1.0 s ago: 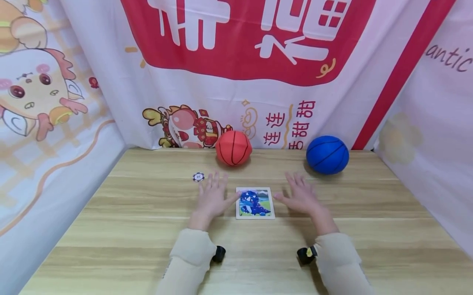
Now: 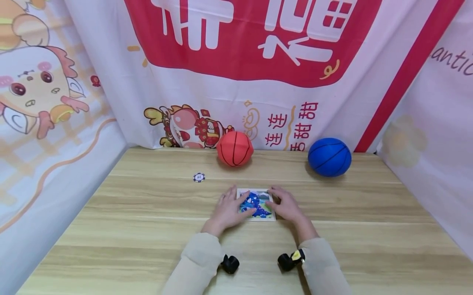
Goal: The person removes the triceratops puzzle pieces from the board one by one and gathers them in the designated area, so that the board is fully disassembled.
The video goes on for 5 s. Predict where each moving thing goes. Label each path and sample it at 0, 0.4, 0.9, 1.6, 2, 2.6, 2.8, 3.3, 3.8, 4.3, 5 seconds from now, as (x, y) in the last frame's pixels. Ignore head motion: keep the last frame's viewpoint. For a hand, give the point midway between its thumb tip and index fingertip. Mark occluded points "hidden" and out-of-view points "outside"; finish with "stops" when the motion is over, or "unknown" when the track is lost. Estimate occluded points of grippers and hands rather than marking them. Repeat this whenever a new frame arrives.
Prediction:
puzzle piece with sky and mountain: (264, 196) (264, 196) (264, 196) (264, 196) (264, 196) (265, 195) (265, 194) (266, 194) (274, 190) (292, 185) (325, 187)
right hand: (263, 195) (263, 196) (263, 196) (262, 196) (262, 196) (265, 192) (265, 192) (265, 193) (272, 188) (291, 183) (323, 186)

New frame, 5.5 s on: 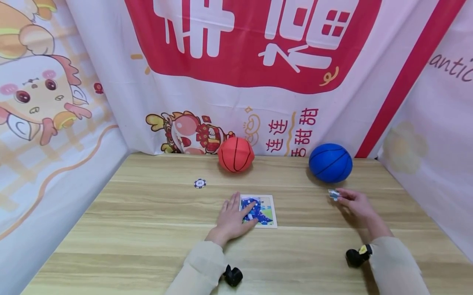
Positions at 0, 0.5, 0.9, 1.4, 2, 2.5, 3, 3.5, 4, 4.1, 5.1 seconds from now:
right hand: (331, 194) (332, 195) (330, 197) (330, 196) (327, 191) (304, 187) (272, 193) (261, 202) (259, 203) stops

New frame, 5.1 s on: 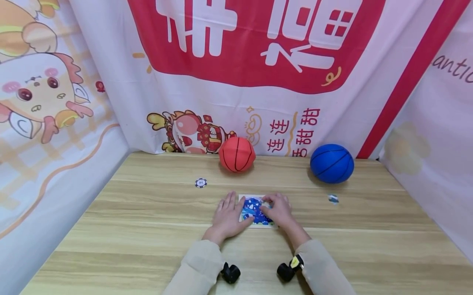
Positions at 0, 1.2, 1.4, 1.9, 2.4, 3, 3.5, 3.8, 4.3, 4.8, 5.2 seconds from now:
blue and white puzzle piece: (256, 202) (255, 202) (256, 201) (255, 201) (256, 201) (272, 192) (299, 188) (314, 190) (320, 193) (316, 196) (317, 196)
right hand: (257, 203) (257, 203) (258, 203) (256, 198) (256, 199) (272, 191) (298, 189) (313, 190) (320, 193) stops

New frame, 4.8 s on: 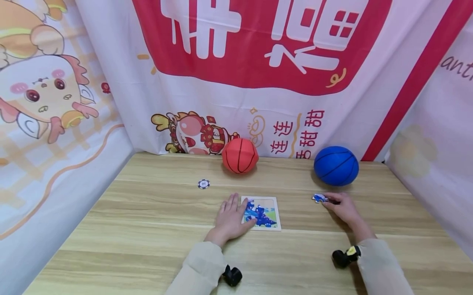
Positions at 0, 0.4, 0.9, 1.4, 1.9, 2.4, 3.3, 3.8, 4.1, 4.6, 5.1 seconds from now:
right hand: (319, 198) (321, 198) (320, 197) (320, 196) (316, 190) (283, 190) (251, 203) stops

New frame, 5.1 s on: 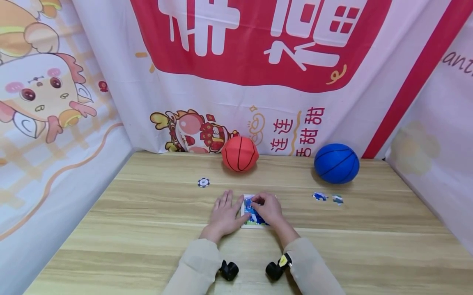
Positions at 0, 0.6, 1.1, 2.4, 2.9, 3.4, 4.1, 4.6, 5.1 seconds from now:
blue corner puzzle piece: (249, 202) (250, 201) (251, 198) (307, 189) (304, 194) stops
right hand: (248, 202) (249, 199) (251, 197) (306, 188) (304, 193) (302, 194) (301, 194) (301, 193) (293, 193)

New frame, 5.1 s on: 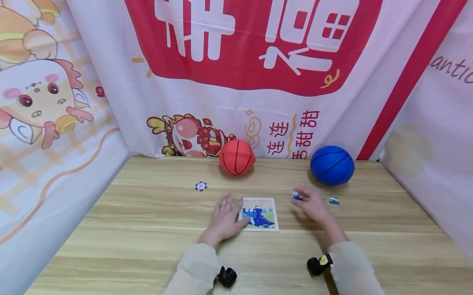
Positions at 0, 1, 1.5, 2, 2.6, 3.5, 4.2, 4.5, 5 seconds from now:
green and blue puzzle piece: (268, 214) (268, 214) (268, 214) (268, 213) (269, 212) (293, 205) (336, 206) (343, 210) (341, 214)
right hand: (289, 194) (266, 212) (266, 212) (265, 211) (267, 210) (292, 204) (333, 207) (342, 208) (339, 211)

